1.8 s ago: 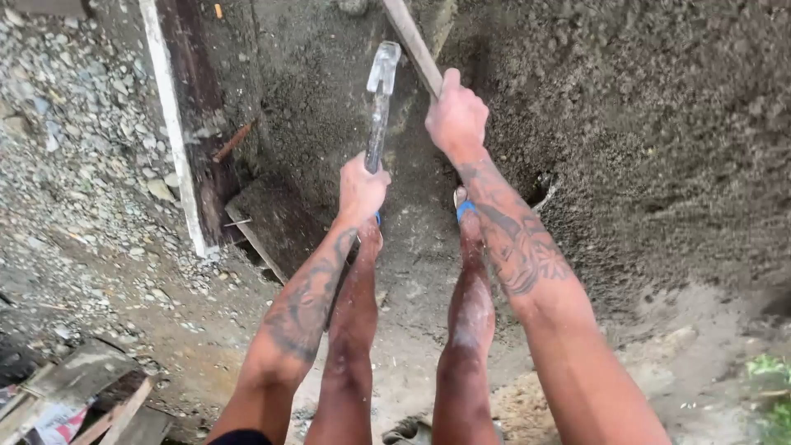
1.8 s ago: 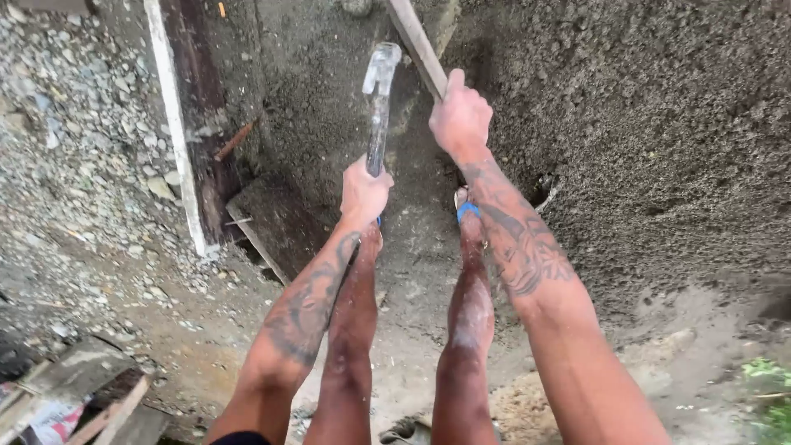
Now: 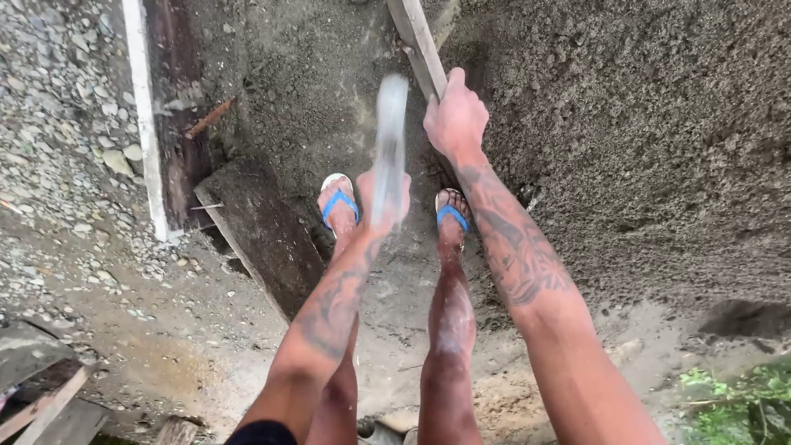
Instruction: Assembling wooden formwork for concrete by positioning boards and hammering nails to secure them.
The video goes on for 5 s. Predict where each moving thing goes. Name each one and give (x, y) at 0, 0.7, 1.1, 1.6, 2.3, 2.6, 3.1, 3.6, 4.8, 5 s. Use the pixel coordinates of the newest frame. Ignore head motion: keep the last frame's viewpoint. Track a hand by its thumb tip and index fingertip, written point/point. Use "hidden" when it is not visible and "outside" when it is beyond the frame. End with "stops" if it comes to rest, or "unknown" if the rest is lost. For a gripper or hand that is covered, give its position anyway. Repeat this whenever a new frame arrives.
claw hammer: (389, 148) (354, 134) (311, 266) (368, 326) (380, 365) (372, 364) (345, 370) (372, 379) (443, 421) (439, 412)
long dark wooden board: (445, 117) (447, 122) (457, 156) (451, 159) (451, 170) (439, 153) (452, 179) (488, 233) (505, 287) (501, 269)
left hand: (380, 179)/(381, 186) (379, 189)/(374, 183) (335, 306)/(329, 309) (394, 373)/(391, 371) (406, 392)/(405, 394) (396, 385)/(395, 389) (365, 397)/(367, 402) (392, 409)/(391, 413) outside (443, 443)/(440, 444)
right hand: (435, 98)/(449, 89) (434, 98)/(450, 88) (447, 181)/(457, 142) (469, 221)/(468, 179) (463, 238)/(495, 197) (465, 242)/(493, 209) (465, 262)/(487, 240) (500, 342)/(522, 318) (539, 395)/(545, 378) (528, 377)/(539, 365)

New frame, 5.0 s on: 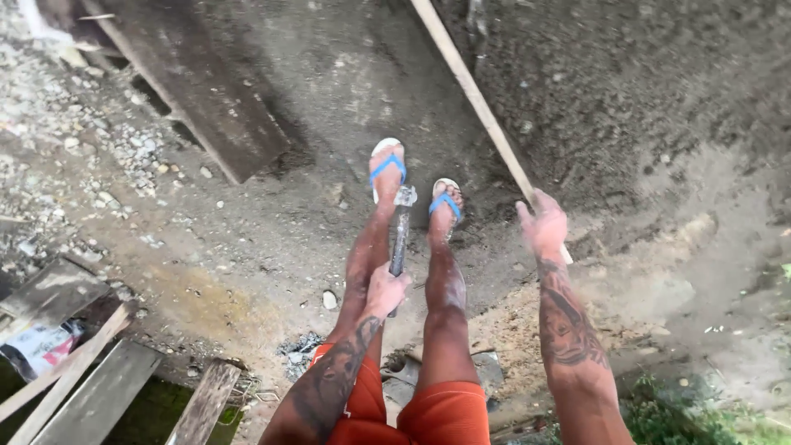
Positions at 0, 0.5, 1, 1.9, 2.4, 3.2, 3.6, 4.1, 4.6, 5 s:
claw hammer: (399, 244) (354, 239) (346, 236) (341, 207) (358, 225) (300, 238) (297, 214) (263, 189) (272, 187) (274, 164)
long dark wooden board: (460, 72) (422, 6) (430, 6) outside outside stops
left hand: (407, 277)/(404, 280) (374, 266)/(373, 270) (366, 261)/(366, 268) (361, 237)/(355, 238) (379, 250)/(377, 255) (322, 241)/(324, 247) (314, 208)/(318, 211) (276, 194)/(282, 196) (280, 177)/(285, 177) (280, 167)/(289, 169)
right hand: (517, 204)/(531, 190) (462, 137)/(482, 113) (404, 40)/(416, 15) outside (439, 101)/(456, 82) (295, 194)/(313, 206) (189, 137)/(208, 133) outside outside outside

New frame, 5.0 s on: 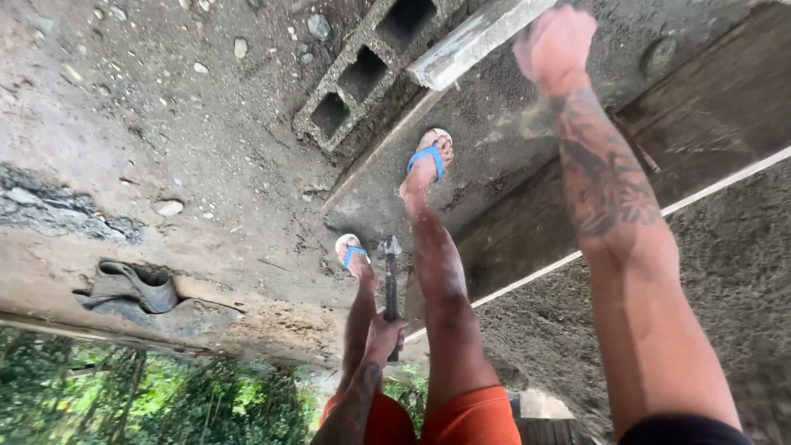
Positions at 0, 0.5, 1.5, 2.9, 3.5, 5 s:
claw hammer: (392, 292) (394, 293) (384, 281) (630, 54) (615, 48) (327, 383)
white-stained wooden plank: (501, 27) (502, 16) (375, 26) stops
short dark wooden board: (381, 148) (381, 148) (381, 148) (381, 148) (381, 148) (310, 179)
left hand: (407, 326)/(405, 323) (411, 324)/(408, 328) (407, 314)/(399, 313) (672, 83)/(656, 83) (649, 63)/(629, 74) (360, 404)/(354, 398)
right hand: (524, 35)/(547, 59) outside (379, 184)/(394, 187) (552, 236)/(540, 239) (569, 233)/(558, 246) (339, 206)/(345, 215)

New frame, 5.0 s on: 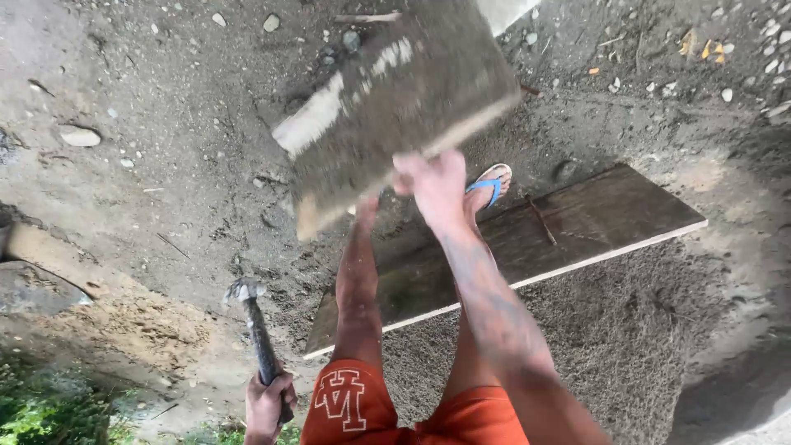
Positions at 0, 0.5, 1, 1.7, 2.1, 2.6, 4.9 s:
claw hammer: (262, 346) (316, 286) (417, 246) (399, 234) (388, 233) (397, 234) hidden
short dark wooden board: (402, 117) outside outside outside outside outside hidden
rusty metal stake: (529, 89) (529, 89) hidden hidden hidden hidden outside
left hand: (293, 372)/(286, 366) (336, 326)/(333, 320) (432, 291)/(427, 288) (416, 276)/(410, 268) (408, 275)/(401, 265) (416, 277)/(410, 267) unknown
right hand: (396, 153)/(396, 163) (449, 82)/(454, 100) (520, 97)/(519, 101) (525, 96)/(529, 97) (525, 100)/(533, 106) (531, 121)/(535, 108) outside

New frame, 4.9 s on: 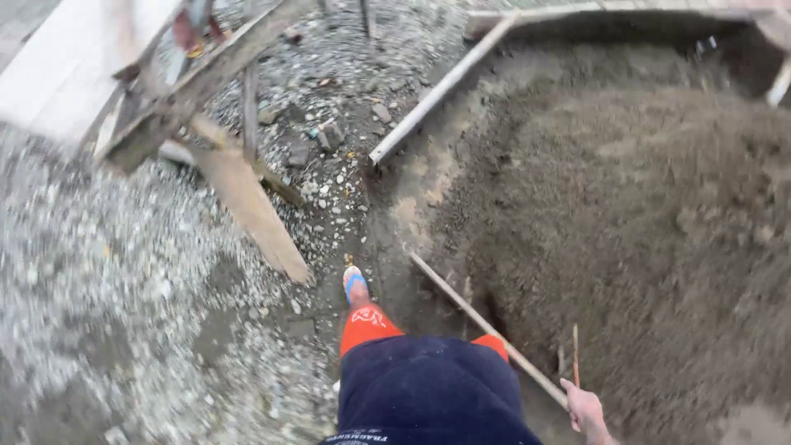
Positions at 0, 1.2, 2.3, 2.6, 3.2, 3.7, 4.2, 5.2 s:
claw hammer: hidden (429, 156) (388, 240) (381, 246) (384, 251) (402, 264) (411, 311) (427, 322)
rusty metal stake: (576, 358) (419, 126) (402, 234) (395, 241) (399, 244) (421, 255) (429, 301) (444, 308)
thick plank with pale gray edge: (442, 89) (442, 89) (431, 106) (420, 117) (437, 91) (458, 116) (482, 187) (498, 203)
right hand: (559, 378)/(566, 402) (403, 140)/(395, 160) (386, 235)/(380, 234) (379, 241)/(375, 241) (382, 245)/(376, 241) (404, 259)/(396, 253) (414, 307)/(410, 300) (427, 317)/(423, 310)

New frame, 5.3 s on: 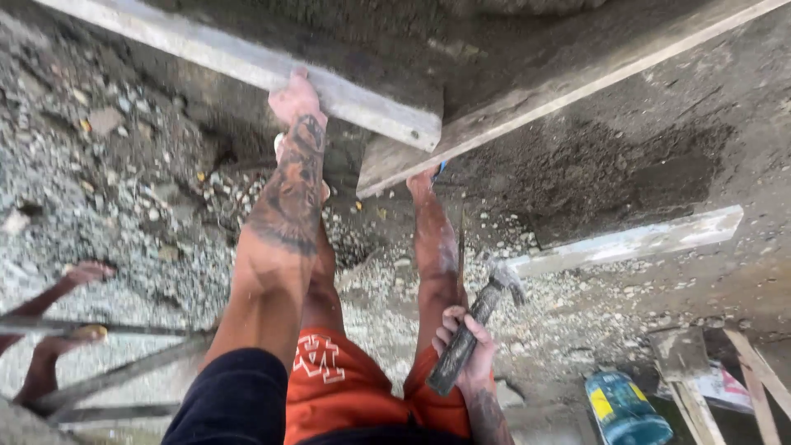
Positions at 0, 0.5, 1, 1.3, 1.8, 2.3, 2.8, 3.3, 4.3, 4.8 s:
claw hammer: (473, 324) (483, 298) (452, 197) (456, 170) (496, 151) (505, 129) (500, 129) (521, 152) hidden hidden
long dark wooden board: (569, 77) (569, 77) (569, 77) (499, 106) (505, 101) (517, 92) (534, 78) (564, 43) stops
rusty metal stake: (461, 253) (468, 241) hidden hidden hidden hidden hidden (540, 155) hidden hidden
thick plank with pale gray edge: (241, 52) (269, 47) (267, 62) (255, 64) (235, 52) (251, 46) (240, 21) (194, 11) (216, 23) outside
left hand: (302, 70)/(298, 84) (306, 58)/(283, 83) (300, 73)/(287, 88) (283, 63)/(256, 70) (291, 75)/(268, 83) (308, 67)/(289, 82) (330, 51)/(303, 68) (323, 56)/(297, 65) outside outside
right hand: (466, 317)/(454, 317) (471, 295)/(461, 298) (435, 181)/(437, 186) (452, 152)/(450, 148) (488, 130)/(480, 137) (485, 113)/(486, 121) (481, 110)/(481, 120) (498, 158)/(504, 166) (356, 93)/(348, 67) (344, 79)/(336, 48)

